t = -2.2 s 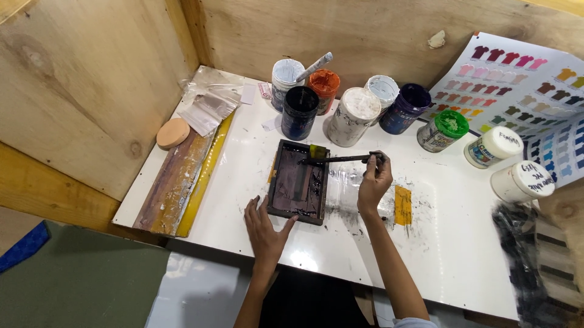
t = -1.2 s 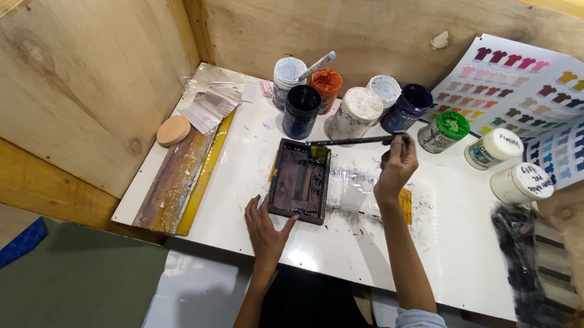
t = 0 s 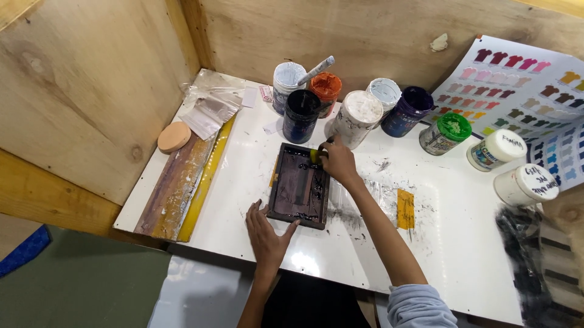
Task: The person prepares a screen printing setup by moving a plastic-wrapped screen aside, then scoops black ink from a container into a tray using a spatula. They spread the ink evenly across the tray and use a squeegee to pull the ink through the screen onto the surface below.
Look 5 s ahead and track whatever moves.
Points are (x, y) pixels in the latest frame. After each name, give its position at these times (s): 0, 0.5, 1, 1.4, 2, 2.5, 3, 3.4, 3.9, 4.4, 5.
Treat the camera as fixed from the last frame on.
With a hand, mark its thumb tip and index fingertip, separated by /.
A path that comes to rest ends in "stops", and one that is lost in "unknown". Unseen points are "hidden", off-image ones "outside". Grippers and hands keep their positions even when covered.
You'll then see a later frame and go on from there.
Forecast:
small yellow-green squeegee: (317, 156) (308, 151) (302, 153) (300, 158) (309, 153) (299, 162) (295, 180) (293, 192) (293, 201) (310, 167) (304, 154)
left hand: (297, 220)/(266, 207) (297, 220)/(264, 203) (297, 221)/(268, 198) (298, 220)/(268, 198) (303, 223)/(268, 199) (309, 226)/(267, 198) (309, 227)/(269, 194) (307, 228)/(269, 195) (303, 227)/(269, 196) (318, 231)/(270, 198) (318, 230)/(269, 197)
right hand: (321, 157)/(322, 148) (305, 155)/(305, 143) (301, 157)/(298, 151) (313, 165)/(299, 156) (308, 158)/(306, 156) (306, 169)/(303, 162) (306, 189)/(299, 177) (306, 201)/(298, 190) (306, 210)/(297, 199) (315, 166)/(314, 159) (308, 155)/(305, 150)

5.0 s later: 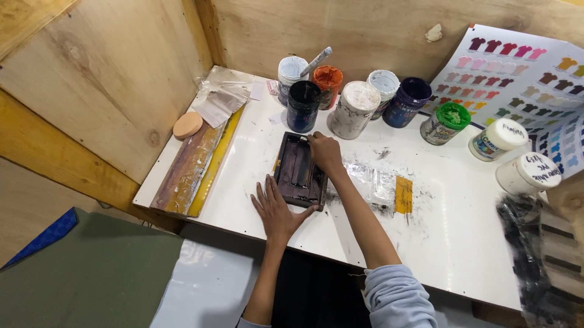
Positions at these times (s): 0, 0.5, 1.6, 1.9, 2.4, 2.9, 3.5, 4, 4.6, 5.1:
small yellow-green squeegee: (307, 139) (303, 144) (299, 167) (299, 174) (298, 181) (311, 154) (304, 150) (298, 173) (299, 184) (311, 139)
right hand: (311, 142)/(308, 138) (311, 149)/(306, 144) (309, 176)/(303, 165) (309, 182)/(302, 170) (311, 191)/(302, 179) (320, 155)/(316, 150) (312, 160)/(307, 151) (312, 185)/(303, 174) (309, 190)/(304, 185) (317, 145)/(314, 141)

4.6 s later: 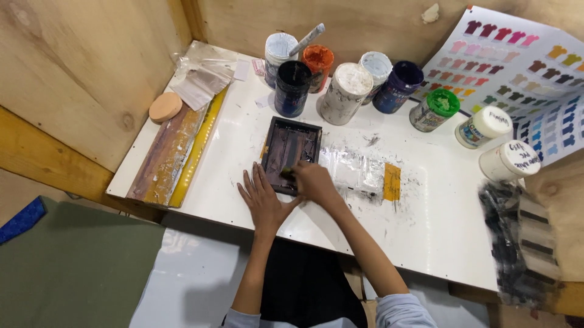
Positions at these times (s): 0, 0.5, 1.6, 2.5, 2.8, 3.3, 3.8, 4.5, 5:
small black screen printing frame: (290, 157) (290, 157) (290, 157) (290, 157) (290, 157) (290, 158) (289, 158) (286, 159) (264, 148)
small yellow-green squeegee: (287, 172) (294, 118) (292, 168) (312, 106) (336, 111) stops
left hand: (301, 199)/(260, 165) (306, 198)/(260, 164) (303, 196)/(260, 164) (305, 197)/(259, 166) (305, 197)/(258, 166) (292, 195)/(269, 180) (291, 194)/(270, 184) (285, 193)/(270, 186) (263, 192)/(250, 189)
right hand: (297, 178)/(292, 173) (305, 132)/(302, 128) (303, 185)/(290, 174) (300, 123)/(302, 110) (327, 133)/(330, 118) (374, 161)/(383, 145) (373, 162)/(379, 147) (374, 161)/(380, 147) (382, 160)/(384, 147)

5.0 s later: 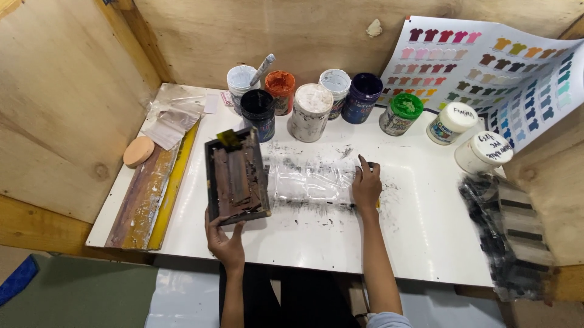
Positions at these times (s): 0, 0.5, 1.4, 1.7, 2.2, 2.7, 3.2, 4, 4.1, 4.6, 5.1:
small black screen printing frame: (237, 176) (263, 184) (293, 184) stops
small yellow-green squeegee: (228, 139) (228, 139) (228, 139) (228, 139) (228, 139) (228, 139) (228, 139) (282, 143) (280, 144) (286, 140) (288, 136)
left hand: (241, 220)/(228, 219) (268, 227)/(249, 220) (295, 221)/(281, 216) (295, 222)/(281, 217) (296, 222)/(281, 219) (296, 222)/(281, 217) (294, 214)/(268, 195) (313, 219)/(272, 185) stops
right hand: (359, 169)/(360, 156) (356, 166)/(359, 155) (315, 188)/(321, 170) (315, 189)/(321, 171) (315, 189)/(321, 171) (314, 187)/(322, 168) (312, 188)/(327, 169) (296, 165)/(298, 152) (295, 166)/(298, 153) (302, 165)/(303, 155) (303, 165)/(301, 156)

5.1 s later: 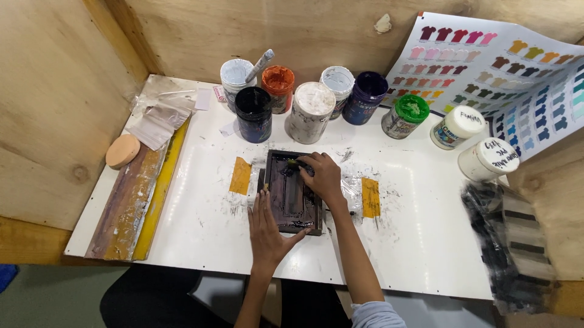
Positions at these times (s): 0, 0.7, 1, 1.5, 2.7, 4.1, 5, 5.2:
small yellow-green squeegee: (295, 164) (295, 163) (296, 163) (296, 164) (290, 191) (287, 158) (289, 200) (290, 208)
right hand: (302, 168)/(299, 158) (300, 167)/(300, 162) (300, 163)/(300, 160) (302, 167)/(300, 163) (304, 195)/(296, 191) (294, 161)/(289, 157) (307, 196)/(294, 195) (307, 203)/(294, 201)

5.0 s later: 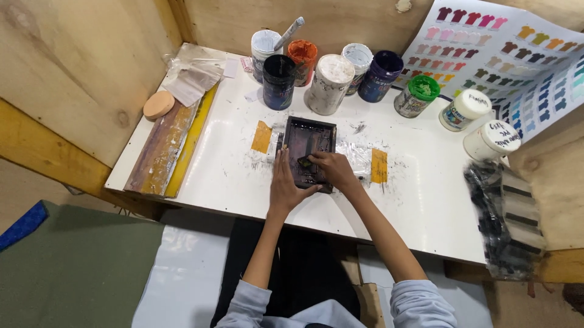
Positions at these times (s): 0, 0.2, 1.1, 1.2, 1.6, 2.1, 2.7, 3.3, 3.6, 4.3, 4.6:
small yellow-green squeegee: (305, 161) (306, 167) (314, 129) (311, 130) (307, 144) (304, 161) (311, 151) (318, 132) (314, 144) (303, 171) (311, 142)
right hand: (320, 161)/(308, 160) (320, 166)/(309, 164) (318, 133)/(316, 128) (318, 133)/(314, 128) (317, 150)/(310, 143) (318, 167)/(309, 161) (317, 155)/(315, 149) (322, 141)/(324, 136) (322, 154)/(318, 146) (316, 175)/(306, 172) (318, 145)/(314, 139)

